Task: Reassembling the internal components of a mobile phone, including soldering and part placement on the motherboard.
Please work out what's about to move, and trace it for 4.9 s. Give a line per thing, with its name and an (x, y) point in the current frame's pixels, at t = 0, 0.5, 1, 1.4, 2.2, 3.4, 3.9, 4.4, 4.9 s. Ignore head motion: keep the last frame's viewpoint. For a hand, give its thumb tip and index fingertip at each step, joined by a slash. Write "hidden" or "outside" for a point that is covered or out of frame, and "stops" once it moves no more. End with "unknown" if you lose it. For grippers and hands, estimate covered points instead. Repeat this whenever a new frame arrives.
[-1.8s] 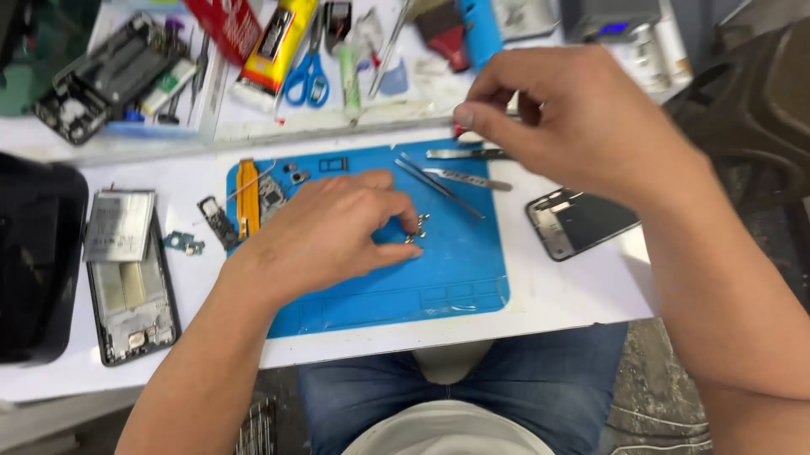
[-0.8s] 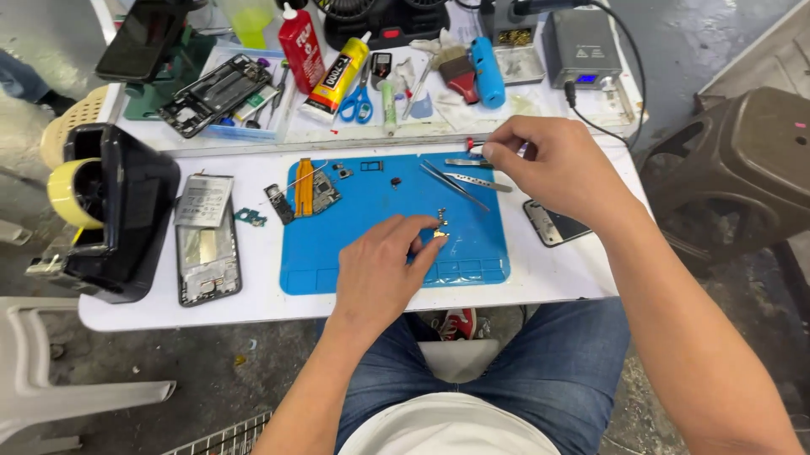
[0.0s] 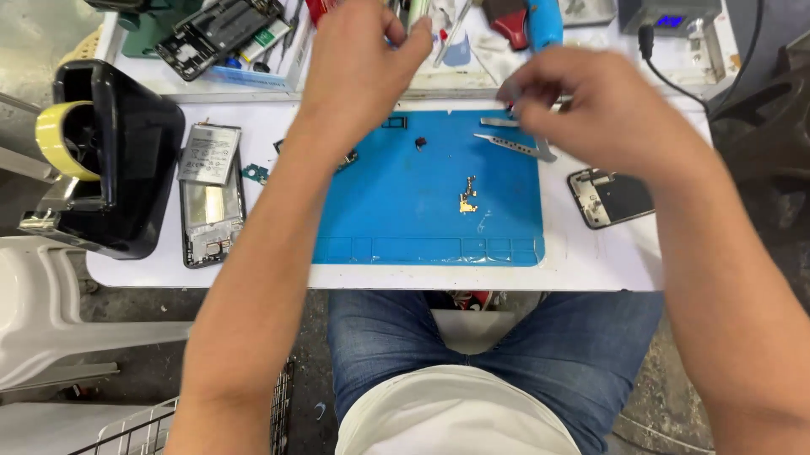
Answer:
curved metal tweezers: (539, 136) (540, 80) (496, 111) (493, 117) stops
green flux syringe: (419, 13) (489, 145) (481, 154) stops
left hand: (431, 32)/(397, 69) (484, 173)/(491, 151) (481, 176)/(485, 154) (482, 175)/(484, 156) (479, 173)/(484, 155) (480, 175)/(482, 158) (480, 175)/(482, 156) stops
right hand: (522, 104)/(510, 96) (557, 54)/(545, 72) (496, 95)/(493, 115) stops

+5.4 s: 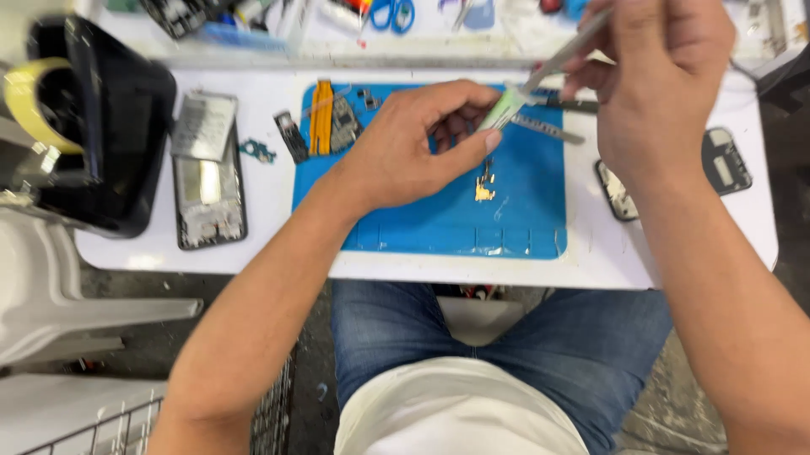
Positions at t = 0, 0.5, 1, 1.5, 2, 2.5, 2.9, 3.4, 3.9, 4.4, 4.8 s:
curved metal tweezers: (570, 49) (543, 102) (523, 143) (535, 115) (529, 109) stops
green flux syringe: (502, 111) outside (416, 26) stops
dark blue soldering iron: hidden hidden hidden hidden outside (682, 251) (651, 240) (628, 203) stops
left hand: (492, 131)/(500, 107) (443, 9)/outside (488, 122)/(502, 106) (508, 118)/(501, 104) (488, 217)/(469, 176) (491, 201)/(472, 186) (486, 223)/(468, 209) (488, 231)/(480, 198) stops
right hand: outside/(593, 12) (491, 107)/(507, 95) (609, 53)/(610, 64) outside outside (603, 205)/(615, 193) (561, 203)/(579, 200) (532, 175)/(552, 191) stops

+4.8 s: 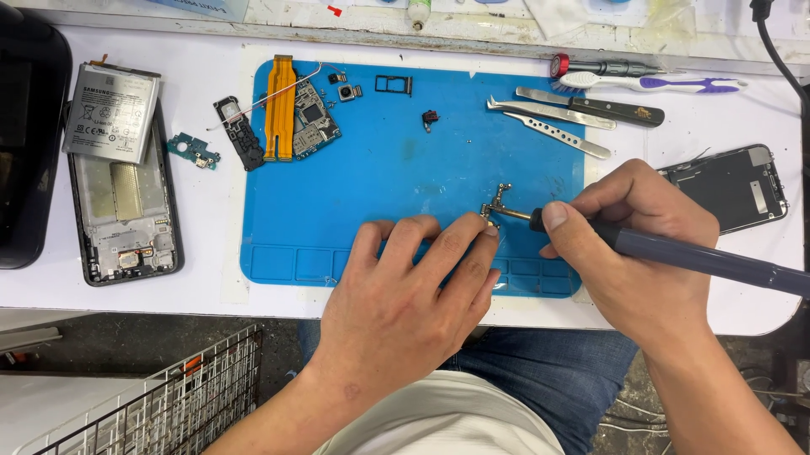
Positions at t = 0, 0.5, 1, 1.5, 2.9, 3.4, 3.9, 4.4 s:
small black and gold flex cable: (495, 205) (495, 204) (494, 205) (496, 230) (492, 228) stops
dark blue soldering iron: (668, 252) (670, 252) (701, 260) (694, 277) (657, 290) (640, 320) (630, 333) (639, 324)
left hand: (497, 274)/(490, 233) (498, 274)/(489, 234) (508, 225)/(469, 221) (473, 255)/(476, 246) (475, 268)/(487, 242) stops
right hand: (548, 200)/(573, 224) (552, 202)/(574, 224) (592, 190)/(609, 209) (568, 226)/(589, 237) (551, 239)/(568, 243) (540, 259)/(559, 259) (537, 270)/(561, 263) (542, 265)/(563, 261)

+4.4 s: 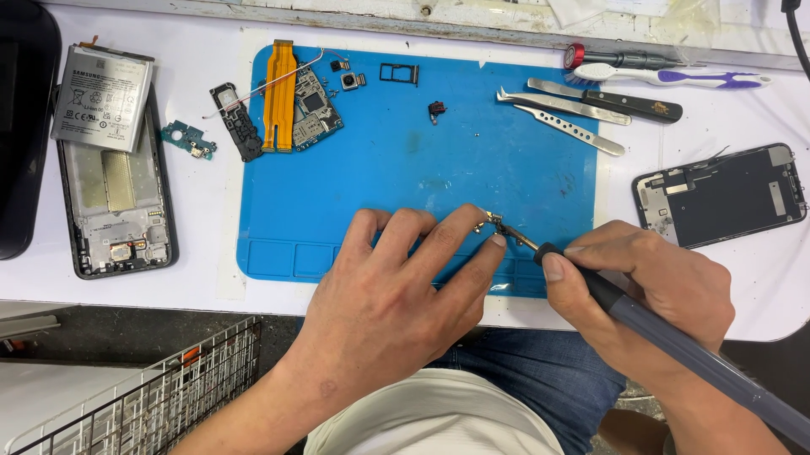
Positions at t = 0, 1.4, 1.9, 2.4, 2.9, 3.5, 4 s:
dark blue soldering iron: (652, 327) (652, 328) (653, 327) (658, 324) (677, 294) stops
right hand: (551, 264)/(573, 261) (549, 265)/(573, 264) (550, 265)/(573, 263) (554, 264)/(572, 257) (565, 246)/(581, 240) stops

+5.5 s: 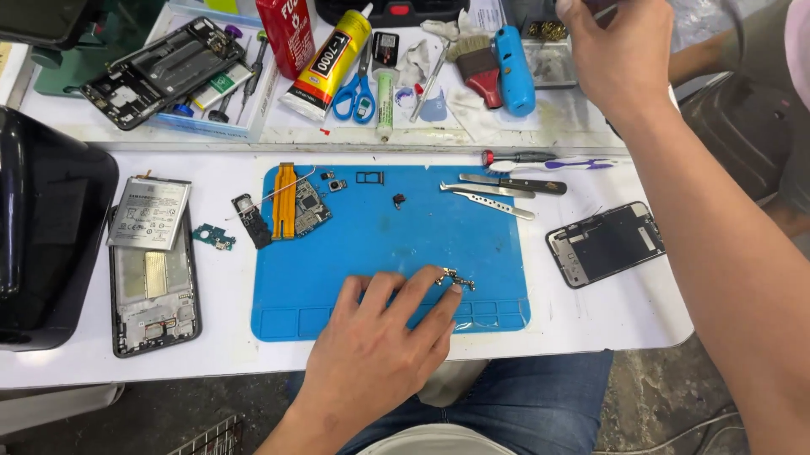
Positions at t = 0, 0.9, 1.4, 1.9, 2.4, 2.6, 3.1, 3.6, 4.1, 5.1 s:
curved metal tweezers: hidden (491, 176) (490, 272) (499, 274) stops
left hand: (449, 323)/(458, 292) (445, 312)/(452, 288) stops
right hand: outside (502, 200)/(502, 181) (487, 280)/(490, 273) (485, 277)/(485, 270) (482, 277)/(482, 270) stops

